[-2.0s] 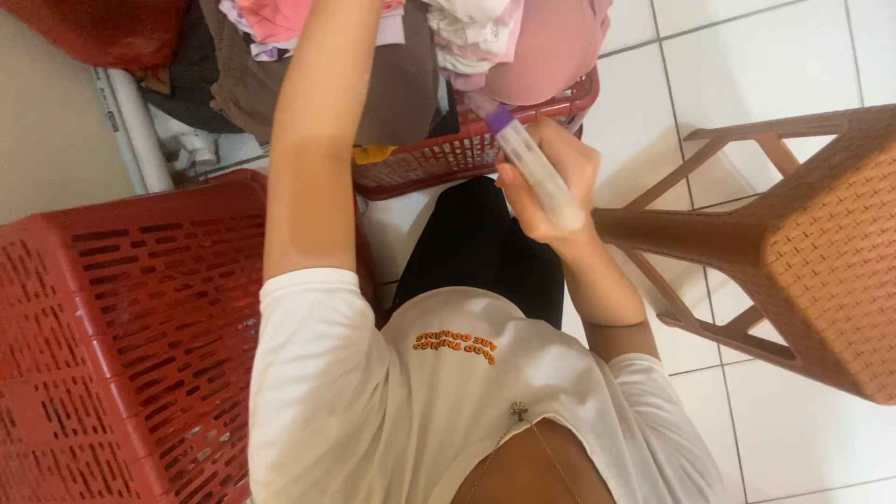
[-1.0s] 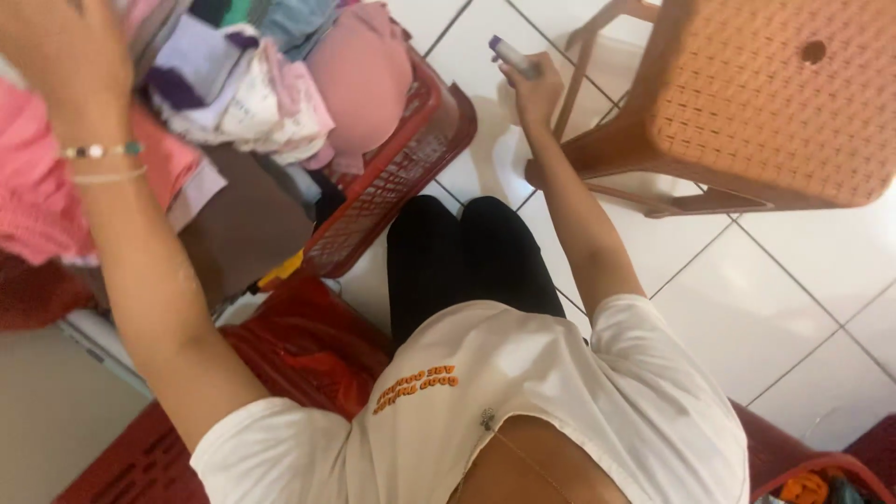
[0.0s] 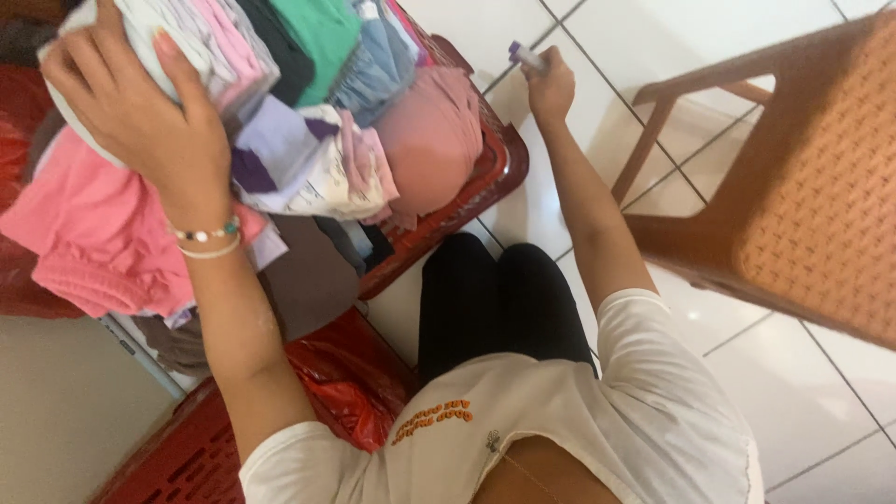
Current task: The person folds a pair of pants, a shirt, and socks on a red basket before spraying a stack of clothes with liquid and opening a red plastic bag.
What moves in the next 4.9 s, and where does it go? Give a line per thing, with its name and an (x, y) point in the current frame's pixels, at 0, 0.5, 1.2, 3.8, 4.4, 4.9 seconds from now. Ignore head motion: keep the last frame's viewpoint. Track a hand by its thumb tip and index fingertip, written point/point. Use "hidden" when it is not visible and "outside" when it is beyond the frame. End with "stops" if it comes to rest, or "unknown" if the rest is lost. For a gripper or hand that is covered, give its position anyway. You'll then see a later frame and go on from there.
small spray bottle with purple nozzle: (531, 62) (519, 87) (504, 124) stops
brown plastic stool: (784, 196) (784, 196) (779, 170) outside stops
bright red plastic bag: hidden (475, 16) (475, 16) outside (656, 137) (606, 102)
left hand: (162, 47)/outside (183, 74)/(124, 24) (130, 63)/(61, 11) (413, 76)/outside (518, 167)/(485, 131) (499, 176)/(481, 159)
right hand: (524, 65)/(540, 63) (512, 95)/(531, 68) (673, 167)/(701, 108) outside (736, 149)/(744, 182) (723, 149)/(813, 42)

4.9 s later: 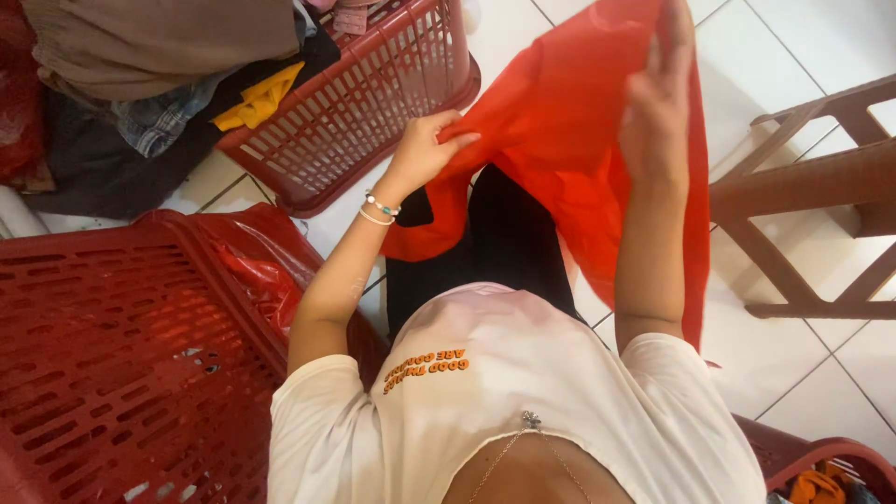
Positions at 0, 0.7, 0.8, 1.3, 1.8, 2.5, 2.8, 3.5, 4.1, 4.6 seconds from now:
bright red plastic bag: (574, 133) (575, 146) (579, 155) (585, 161) (519, 101) (551, 193) (551, 203) (608, 288) (569, 269) (562, 248)
left hand: (473, 135)/(461, 124) (488, 163)/(471, 147) (488, 161)/(467, 154) (508, 181)/(501, 166) (283, 46)/(278, 61) (548, 268)/(537, 258) (434, 194)/(453, 165) (504, 241)/(518, 197) (466, 176)/(477, 171) (467, 234)/(468, 225)
right hand: (628, 65)/outside (650, 20)/outside (620, 79)/(647, 48) (516, 172)/(525, 161) (687, 204)/(688, 206) (513, 216)/(517, 196) (526, 228)/(522, 212) (602, 373)/(567, 368) (626, 385)/(606, 382) (665, 336)/(680, 330)

